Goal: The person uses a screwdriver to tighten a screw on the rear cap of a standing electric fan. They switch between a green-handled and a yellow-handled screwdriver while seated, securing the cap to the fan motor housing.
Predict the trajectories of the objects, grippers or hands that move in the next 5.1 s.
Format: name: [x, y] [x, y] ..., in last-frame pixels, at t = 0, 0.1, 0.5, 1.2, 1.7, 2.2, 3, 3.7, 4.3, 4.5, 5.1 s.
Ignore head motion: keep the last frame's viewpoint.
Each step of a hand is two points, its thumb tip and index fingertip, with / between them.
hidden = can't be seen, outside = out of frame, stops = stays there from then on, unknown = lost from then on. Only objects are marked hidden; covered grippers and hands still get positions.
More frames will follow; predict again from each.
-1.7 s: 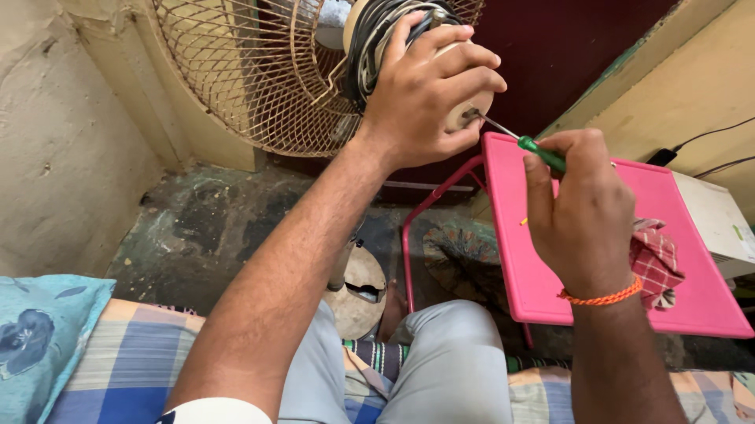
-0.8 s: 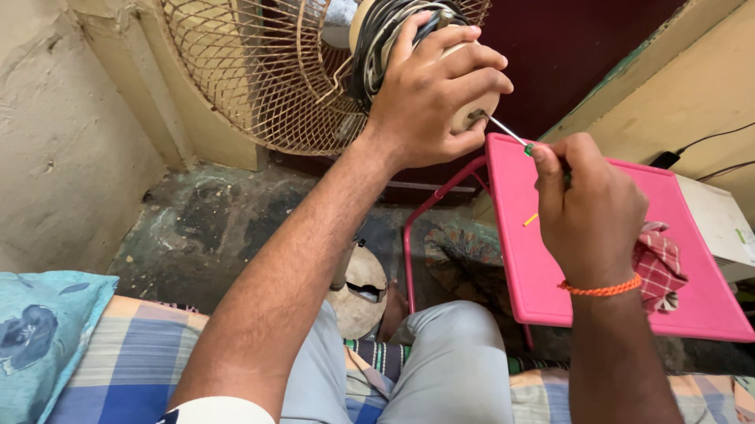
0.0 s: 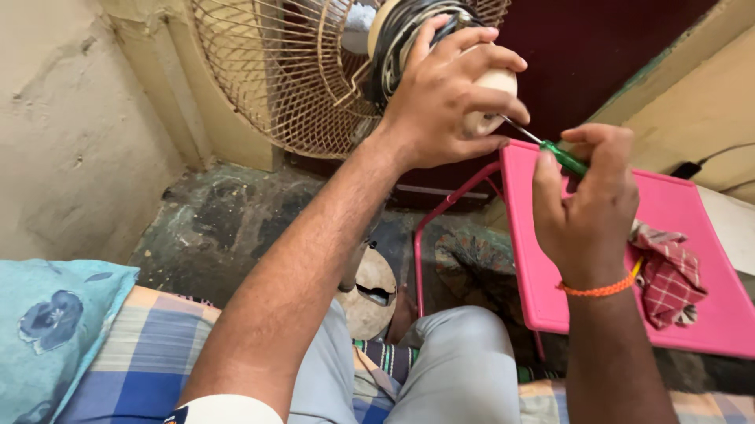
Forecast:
green-handled screwdriver: [550, 147] [548, 142] [561, 136] [583, 104] [585, 116] [578, 122] [578, 123] [581, 122] [566, 126] [583, 124] [578, 120]
left hand: [504, 141]/[512, 117] [508, 141]/[513, 122] [509, 131]/[511, 120] [507, 123]/[516, 108] [499, 120]/[511, 109] [499, 119]/[508, 111] [501, 121]/[510, 110] [515, 125]/[513, 113] [509, 124]/[510, 112] [509, 123]/[511, 113] [500, 118]/[505, 113]
right hand: [551, 154]/[567, 143] [559, 169]/[578, 141] [584, 143]/[625, 125] [616, 105]/[603, 82] [608, 132]/[614, 106] [602, 143]/[611, 114] [603, 147]/[611, 116] [601, 150]/[611, 117] [590, 137]/[615, 136] [599, 156]/[613, 117] [608, 141]/[620, 112]

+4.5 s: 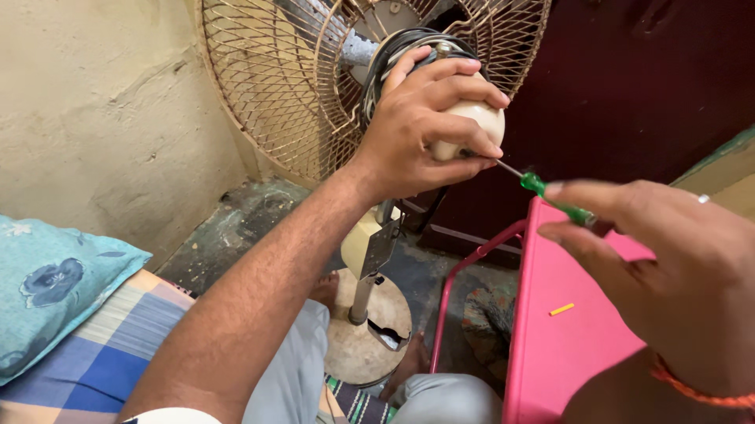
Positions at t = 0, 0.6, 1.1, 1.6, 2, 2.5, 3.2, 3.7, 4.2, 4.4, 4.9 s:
left hand: [486, 168]/[485, 158] [479, 162]/[479, 158] [479, 163]/[482, 158] [479, 161]/[481, 157] [481, 162]/[483, 157] [495, 178]/[495, 157] [496, 187]/[499, 161] [498, 175]/[501, 160] [499, 178]/[499, 160] [499, 174]/[503, 158] [500, 179]/[496, 158]
right hand: [547, 221]/[566, 178] [567, 206]/[582, 175] [567, 214]/[568, 189] [553, 197]/[572, 181] [556, 204]/[588, 198] [568, 182]/[612, 234] [541, 203]/[597, 231] [560, 206]/[581, 178] [544, 198]/[587, 199] [555, 209]/[571, 183] [556, 188]/[590, 232]

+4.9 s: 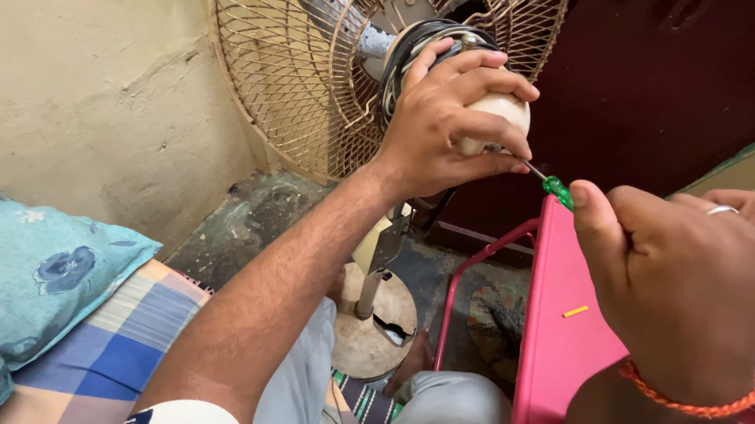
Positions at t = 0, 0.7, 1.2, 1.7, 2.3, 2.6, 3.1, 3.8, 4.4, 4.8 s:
left hand: [523, 178]/[520, 157] [516, 165]/[514, 154] [510, 163]/[510, 154] [511, 166]/[510, 153] [523, 175]/[519, 155] stops
right hand: [584, 188]/[618, 235] [585, 224]/[598, 193] [587, 226]/[602, 201] [585, 223]/[597, 197] [580, 193]/[618, 237] [581, 218]/[611, 193] [605, 186]/[614, 196] [603, 181]/[626, 219] [607, 196]/[626, 229] [583, 222]/[610, 177]

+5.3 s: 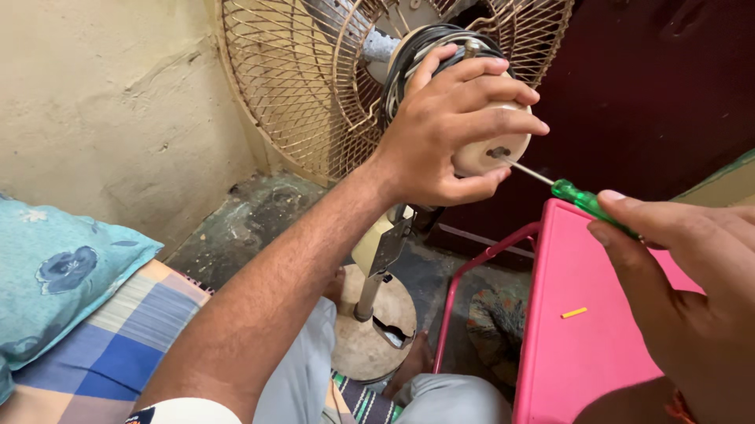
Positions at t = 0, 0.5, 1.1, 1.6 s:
green-handled screwdriver: [564, 190] [552, 184] stops
left hand: [498, 170]/[536, 129] [483, 167]/[534, 128] [484, 162]/[535, 128] [483, 159]/[534, 128]
right hand: [598, 224]/[611, 197] [582, 213]/[594, 184] [582, 214]/[592, 187] [579, 210]/[587, 192]

